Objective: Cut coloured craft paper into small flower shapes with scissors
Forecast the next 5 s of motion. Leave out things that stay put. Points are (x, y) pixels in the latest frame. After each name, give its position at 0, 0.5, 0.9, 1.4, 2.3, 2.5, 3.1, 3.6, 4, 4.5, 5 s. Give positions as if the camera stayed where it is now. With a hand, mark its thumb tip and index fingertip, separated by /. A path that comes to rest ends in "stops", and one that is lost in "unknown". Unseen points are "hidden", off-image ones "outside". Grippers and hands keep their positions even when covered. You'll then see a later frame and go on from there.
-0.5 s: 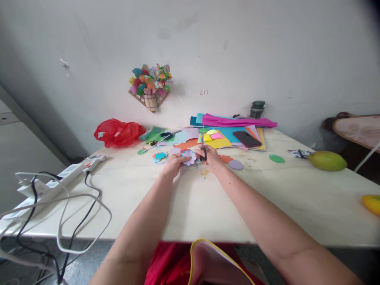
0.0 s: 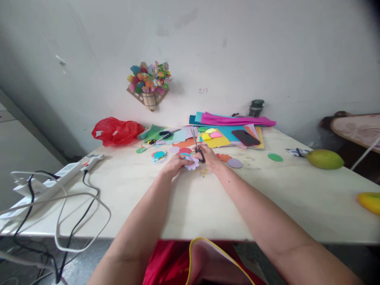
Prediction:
black-handled scissors: (198, 148) (200, 148) (200, 148) (194, 156) stops
lilac and blue paper flower cutouts: (191, 162) (190, 157) (187, 153) (181, 149) (179, 149) stops
left hand: (195, 164)/(190, 163) (192, 159)/(189, 158) (189, 154)/(187, 154) (182, 150)/(180, 150) stops
right hand: (193, 155)/(195, 149) (193, 151)/(197, 147) (192, 149)/(197, 148) (186, 156)/(192, 159) (185, 158)/(191, 162) (185, 158)/(191, 162) (185, 157)/(191, 161) (185, 160)/(191, 162) stops

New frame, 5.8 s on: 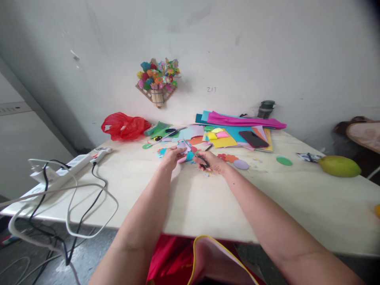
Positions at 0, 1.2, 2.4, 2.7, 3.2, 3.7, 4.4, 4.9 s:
black-handled scissors: (197, 157) (197, 153) (197, 152) (196, 152) (197, 152) (201, 152) (204, 147) (202, 148)
lilac and blue paper flower cutouts: (183, 147) (187, 148) (190, 147) (189, 147) (190, 148) (190, 155) (193, 157) (195, 162)
left hand: (188, 148)/(184, 147) (188, 148)/(186, 146) (191, 147)/(187, 150) (191, 147)/(187, 151) (191, 147)/(186, 150) (191, 151)/(186, 152) (195, 157)/(192, 157) (197, 162)/(194, 160)
right hand: (192, 159)/(196, 161) (193, 157)/(196, 158) (190, 151)/(195, 155) (189, 150)/(194, 155) (188, 155)/(194, 155) (190, 154)/(197, 153) (197, 153)/(200, 149) (197, 155)/(199, 150)

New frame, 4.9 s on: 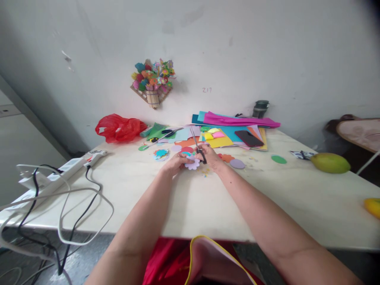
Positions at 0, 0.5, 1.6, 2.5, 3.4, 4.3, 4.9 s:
black-handled scissors: (199, 149) (199, 149) (190, 157) stops
lilac and blue paper flower cutouts: (192, 162) (188, 156) (179, 148) stops
left hand: (194, 162)/(191, 161) (190, 154)/(184, 156) (182, 147)/(177, 151) stops
right hand: (194, 156)/(196, 150) (190, 154)/(195, 150) (183, 157)/(187, 162) stops

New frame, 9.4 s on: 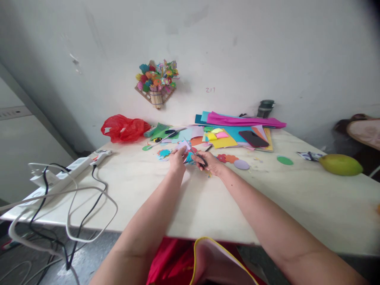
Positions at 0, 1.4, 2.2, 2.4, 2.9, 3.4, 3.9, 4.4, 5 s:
black-handled scissors: (196, 156) (197, 153) (197, 153) (197, 153) (197, 154) (204, 149) (205, 147) (205, 147) (203, 149)
lilac and blue paper flower cutouts: (183, 146) (188, 146) (189, 146) (189, 146) (188, 147) (190, 151) (195, 157) (194, 156) (190, 153)
left hand: (187, 146)/(182, 150) (191, 146)/(185, 154) (191, 147)/(187, 154) (191, 147)/(187, 153) (191, 147)/(184, 153) (191, 149)/(186, 152) (196, 156)/(192, 157) (196, 155)/(190, 157) (191, 150)/(186, 154)
right hand: (189, 157)/(195, 161) (191, 151)/(196, 157) (189, 152)/(195, 156) (189, 153)/(194, 156) (188, 154)/(195, 157) (195, 149)/(200, 151) (198, 151)/(202, 148) (197, 152)/(202, 148) (195, 153)/(200, 152)

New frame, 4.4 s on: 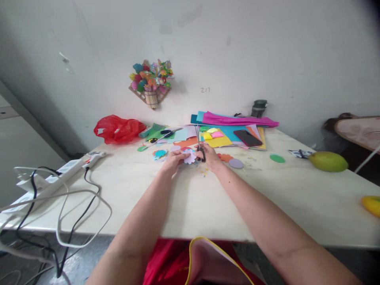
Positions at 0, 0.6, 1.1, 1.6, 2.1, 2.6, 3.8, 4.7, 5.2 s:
black-handled scissors: (200, 147) (198, 149) (196, 158) stops
lilac and blue paper flower cutouts: (189, 156) (185, 153) (183, 151) stops
left hand: (191, 155)/(185, 157) (186, 150)/(181, 154) (183, 148)/(180, 150) stops
right hand: (192, 152)/(197, 148) (190, 153)/(195, 152) (191, 157)/(194, 162) (189, 159)/(195, 164) (188, 159)/(195, 163) (189, 159)/(195, 163) (190, 161)/(195, 165) stops

